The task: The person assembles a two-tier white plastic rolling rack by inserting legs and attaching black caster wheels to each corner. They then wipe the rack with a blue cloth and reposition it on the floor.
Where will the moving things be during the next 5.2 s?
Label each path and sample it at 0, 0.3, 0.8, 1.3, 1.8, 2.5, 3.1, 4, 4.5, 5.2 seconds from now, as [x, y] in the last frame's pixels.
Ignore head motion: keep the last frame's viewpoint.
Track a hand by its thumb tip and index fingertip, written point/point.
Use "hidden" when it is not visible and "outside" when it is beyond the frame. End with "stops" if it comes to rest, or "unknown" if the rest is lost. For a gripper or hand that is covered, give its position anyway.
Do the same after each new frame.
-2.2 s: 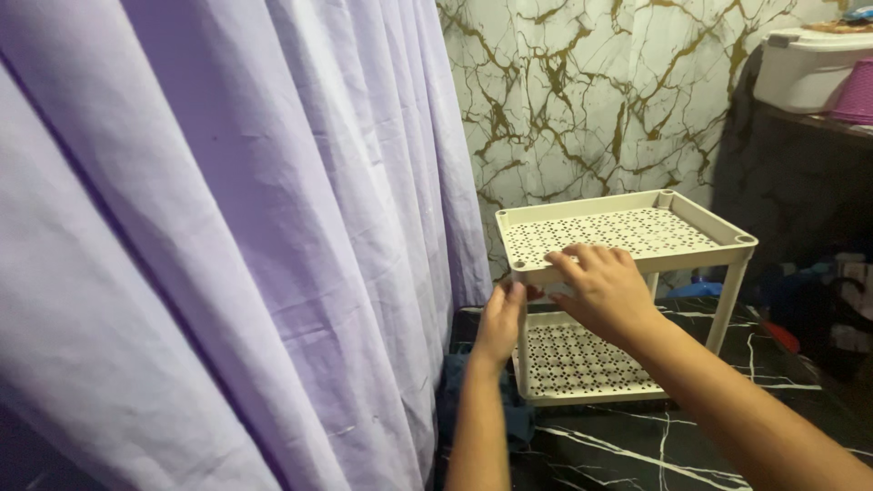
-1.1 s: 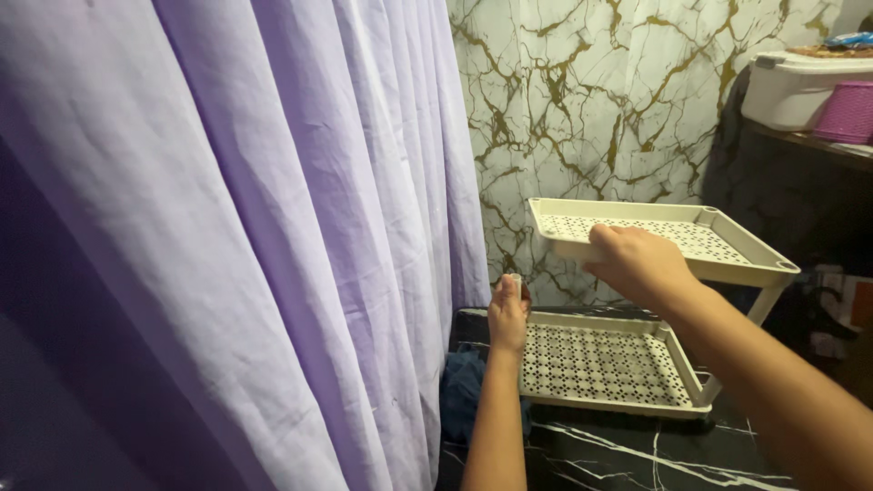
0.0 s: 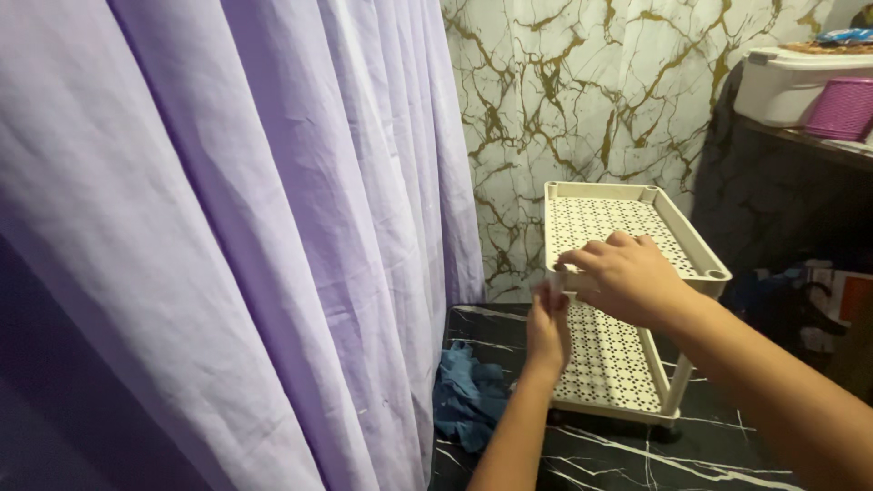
white perforated plastic tray: [621, 235] [617, 237] [604, 238] [596, 243] [619, 236] [628, 242] [625, 248] [649, 193] [603, 301] [588, 342]
white rolling rack base with legs: [607, 355] [603, 355] [581, 356] [580, 357] [600, 355] [604, 356] [610, 369] [612, 367] [606, 369] [608, 374]
left hand: [559, 289]/[563, 283] [549, 289]/[556, 288] [529, 295]/[531, 269] [527, 299]/[529, 280] [587, 311]/[584, 303] [538, 285]/[538, 278] [537, 284]/[538, 280] [519, 281]/[519, 279] [512, 281]/[515, 282] [516, 279]/[523, 284]
right hand: [575, 297]/[558, 259] [583, 284]/[550, 259] [579, 286]/[552, 245] [616, 306]/[606, 271] [581, 280]/[591, 276] [571, 284]/[573, 274] [563, 285]/[577, 278] [696, 194]/[703, 158] [661, 323]/[653, 299] [667, 401]/[642, 392]

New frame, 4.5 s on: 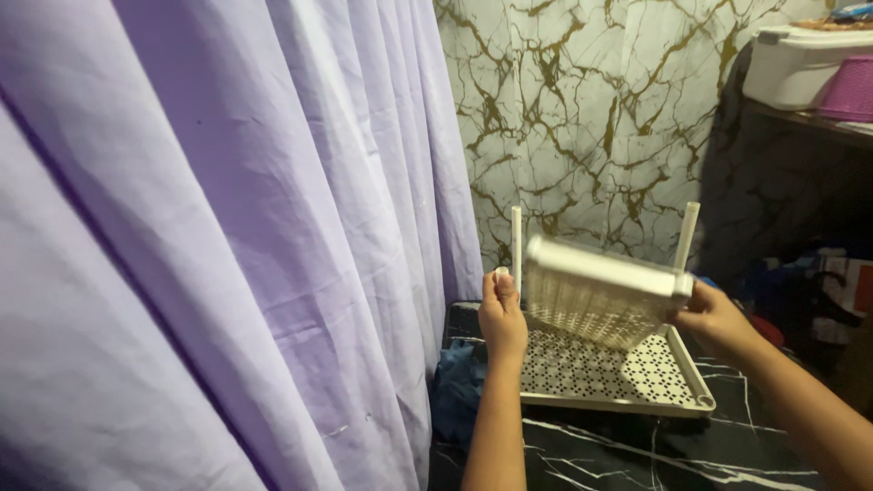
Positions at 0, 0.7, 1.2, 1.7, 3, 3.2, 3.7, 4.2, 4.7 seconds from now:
white perforated plastic tray: [603, 293] [589, 336] [590, 335] [608, 288] [574, 286] [574, 286] [602, 285] [586, 282] [587, 284]
white rolling rack base with legs: [606, 366] [607, 370] [612, 369] [610, 358] [609, 360] [608, 362] [625, 361] stops
blue cloth: [462, 393] [462, 393] [462, 393] [462, 393] [465, 398] [532, 436] [595, 292] [587, 318] [598, 318]
left hand: [506, 276]/[510, 276] [510, 273]/[518, 279] [514, 275]/[521, 281] [526, 293]/[519, 292] [522, 334]/[518, 321] [518, 334]/[518, 322] [539, 348]/[538, 336] [538, 339]/[527, 324] [530, 342]/[532, 324]
right hand: [663, 315]/[655, 290] [672, 394]/[645, 385] [634, 360]/[649, 352] [662, 331]/[672, 308] [503, 428]/[504, 420] [582, 435]/[577, 422] [624, 238]/[629, 231] [542, 290]/[532, 261] [592, 262]/[596, 226]

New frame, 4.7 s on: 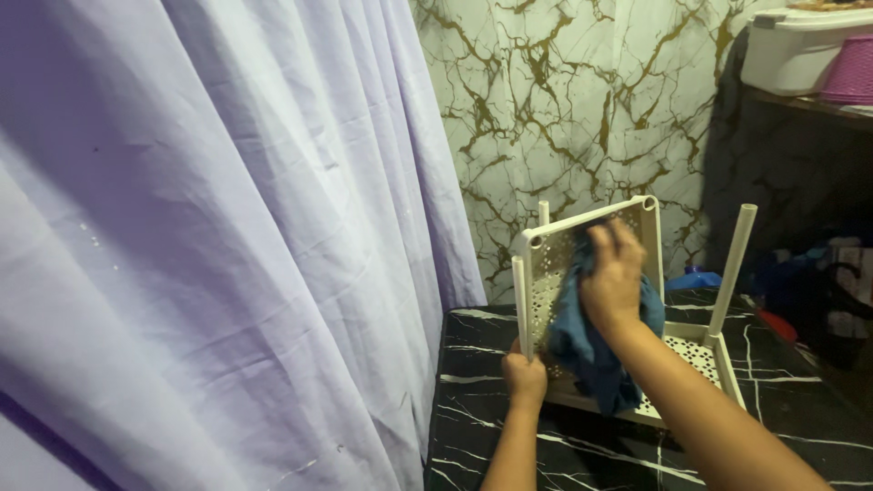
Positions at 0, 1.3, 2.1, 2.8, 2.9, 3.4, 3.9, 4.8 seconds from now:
white perforated plastic tray: [591, 289] [570, 307] [567, 314] [581, 318] stops
white rolling rack base with legs: [636, 374] [624, 390] [616, 406] stops
blue cloth: [600, 330] [627, 336] [585, 343] [558, 366] [558, 363] [556, 365] [556, 367] [651, 343]
left hand: [534, 352]/[535, 333] [517, 356]/[517, 341] [501, 269]/[492, 248] [501, 274]/[501, 251] stops
right hand: [593, 267]/[595, 229] [596, 266]/[606, 207] [574, 289]/[575, 250] [523, 254]/[520, 245] [518, 256]/[519, 248] [525, 252]/[522, 245] [517, 256]/[520, 250] [684, 224]/[680, 215]

